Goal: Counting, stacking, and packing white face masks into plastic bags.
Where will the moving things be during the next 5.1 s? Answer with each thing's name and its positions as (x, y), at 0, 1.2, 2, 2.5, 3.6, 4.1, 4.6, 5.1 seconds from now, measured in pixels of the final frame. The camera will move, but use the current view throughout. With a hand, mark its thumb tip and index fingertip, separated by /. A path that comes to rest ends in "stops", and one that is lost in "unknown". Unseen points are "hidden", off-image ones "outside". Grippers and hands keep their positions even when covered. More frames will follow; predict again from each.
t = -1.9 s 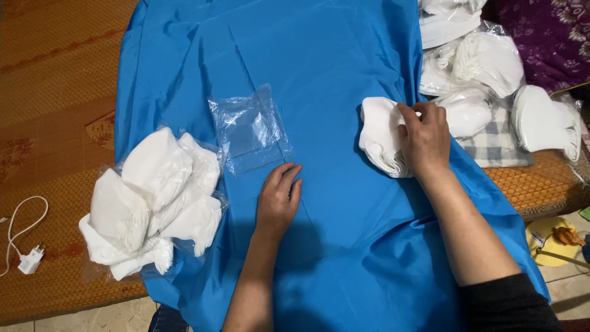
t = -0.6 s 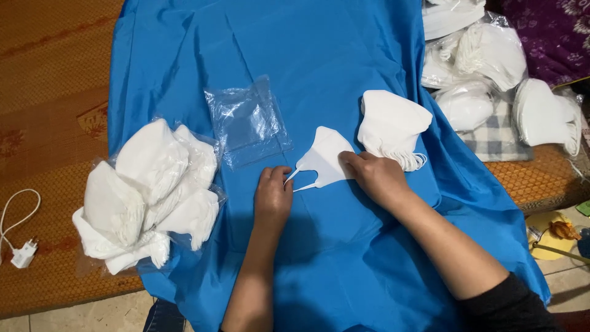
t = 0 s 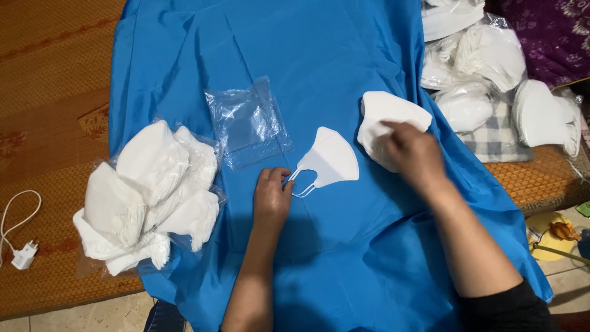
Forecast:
white face mask: (391, 116) (387, 123) (331, 154) (329, 156) (332, 156) (332, 156) (332, 156) hidden
white face mask: hidden hidden (391, 121) (391, 121) (391, 121) (388, 122) (381, 127) (333, 150)
left hand: (291, 183)/(287, 173) (298, 175)/(291, 166) (293, 176)/(293, 165) (292, 181)/(291, 170) (297, 173)/(289, 166) (298, 174)/(291, 167) (303, 172)/(301, 164) (291, 172)/(289, 157)
right hand: (384, 138)/(382, 125) (411, 117)/(412, 114) (354, 158)/(347, 139) (357, 162)/(343, 154) (400, 132)/(413, 103) (400, 131)/(412, 109) (405, 124)/(408, 119) (359, 158)/(359, 127)

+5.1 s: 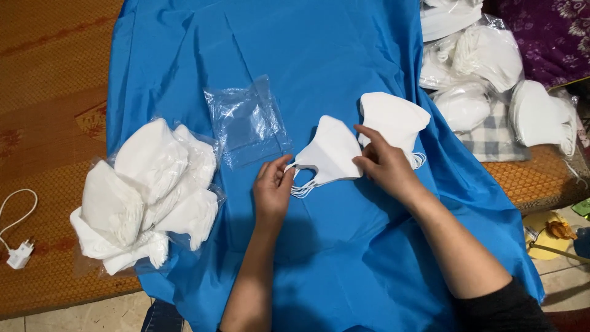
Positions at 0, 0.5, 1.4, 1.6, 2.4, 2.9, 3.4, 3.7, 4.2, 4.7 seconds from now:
white face mask: (393, 119) (393, 119) (393, 119) (393, 119) (387, 122) (366, 144) (331, 150) stops
left hand: (290, 171)/(288, 156) (293, 178)/(290, 167) (296, 169)/(287, 163) (295, 171)/(288, 163) (296, 171)/(291, 162) (319, 177)/(301, 144) (293, 172)/(293, 161) (294, 176)/(290, 164) (293, 176)/(288, 165) (298, 173)/(288, 163)
right hand: (358, 158)/(358, 127) (353, 162)/(343, 150) (401, 132)/(416, 108) (402, 130)/(416, 105) (401, 130)/(409, 103) (392, 145)/(395, 134) (355, 154)/(353, 132) (353, 157)/(342, 145) (359, 155)/(350, 142) (405, 129)/(419, 105)

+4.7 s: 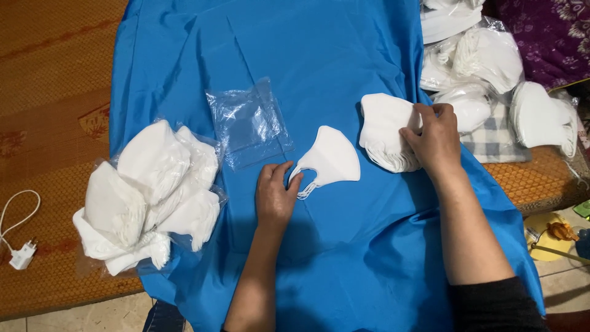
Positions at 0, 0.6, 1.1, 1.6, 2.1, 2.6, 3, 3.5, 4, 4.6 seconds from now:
white face mask: (390, 123) (388, 124) (382, 124) (334, 147) (328, 154) (329, 155) (330, 157) (330, 157) (330, 157) hidden
white face mask: hidden hidden hidden (389, 121) (389, 121) (389, 121) (389, 121) (385, 123) (365, 134) (330, 150)
left hand: (299, 175)/(290, 164) (299, 174)/(291, 163) (304, 172)/(297, 159) (298, 171)/(291, 151) (292, 173)/(291, 163) (295, 177)/(291, 164) (299, 173)/(287, 159) (297, 172)/(287, 159) (313, 175)/(301, 152) (292, 171)/(290, 160)
right hand: (406, 131)/(419, 106) (404, 131)/(411, 102) (410, 120)/(412, 117) (360, 155)/(358, 131) (352, 157)/(343, 144) (356, 158)/(346, 148) (403, 128)/(416, 102) (399, 130)/(410, 107) (389, 135)/(394, 128) (355, 157)/(353, 133)

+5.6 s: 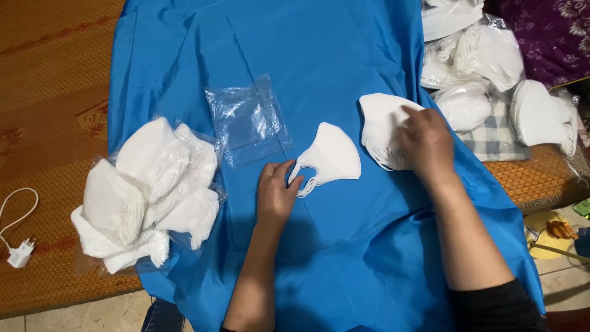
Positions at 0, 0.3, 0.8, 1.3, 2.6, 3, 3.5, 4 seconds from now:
white face mask: (388, 120) (388, 120) (388, 121) (361, 137) (330, 153) stops
white face mask: hidden hidden hidden (391, 117) (391, 117) (391, 117) (387, 119) (368, 129)
left hand: (299, 177)/(290, 161) (299, 174)/(290, 160) (300, 173)/(291, 159) (318, 177)/(300, 147) (295, 176)/(291, 161) (297, 170)/(287, 156) (296, 168)/(289, 156) (313, 172)/(298, 145)
right hand: (402, 127)/(402, 108) (406, 131)/(417, 102) (404, 129)/(415, 103) (389, 139)/(390, 128) (355, 156)/(346, 144) (409, 127)/(419, 99) (406, 128)/(413, 100) (395, 133)/(395, 127)

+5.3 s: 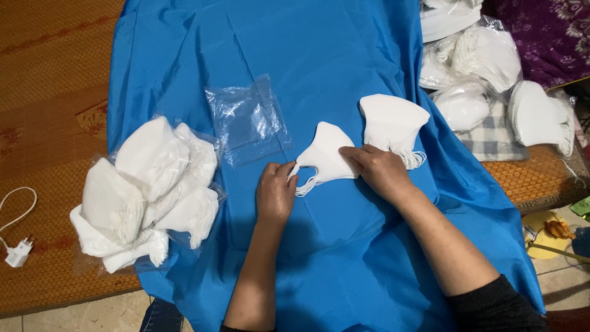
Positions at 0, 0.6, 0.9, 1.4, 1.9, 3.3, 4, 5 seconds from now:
white face mask: (393, 121) (393, 121) (393, 121) (389, 120) (388, 122) (329, 151) stops
right hand: (355, 157)/(342, 150) (407, 128)/(424, 97) (406, 130)/(417, 105) (407, 130)/(413, 98) (415, 118)/(414, 110) (352, 157)/(342, 149) (410, 124)/(419, 101) (406, 126)/(410, 121)

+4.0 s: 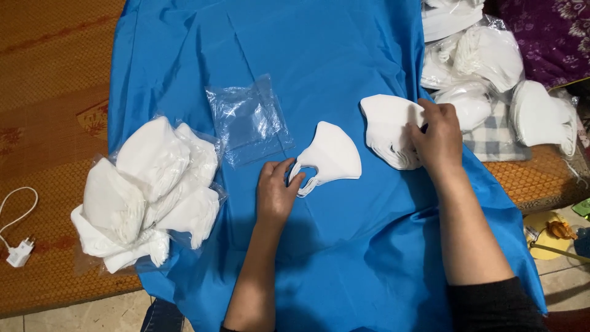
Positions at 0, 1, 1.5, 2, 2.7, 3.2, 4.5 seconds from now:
white face mask: (392, 122) (381, 122) (334, 145) (331, 151) stops
left hand: (301, 173)/(290, 161) (303, 168)/(296, 154) (287, 167)/(284, 149) (296, 173)/(292, 160) (299, 176)/(291, 162) (301, 173)/(291, 158) (301, 173)/(294, 156)
right hand: (413, 125)/(421, 102) (408, 127)/(412, 122) (360, 154)/(359, 131) (355, 160)/(347, 140) (364, 152)/(355, 136) (403, 130)/(418, 98) (403, 131)/(408, 99)

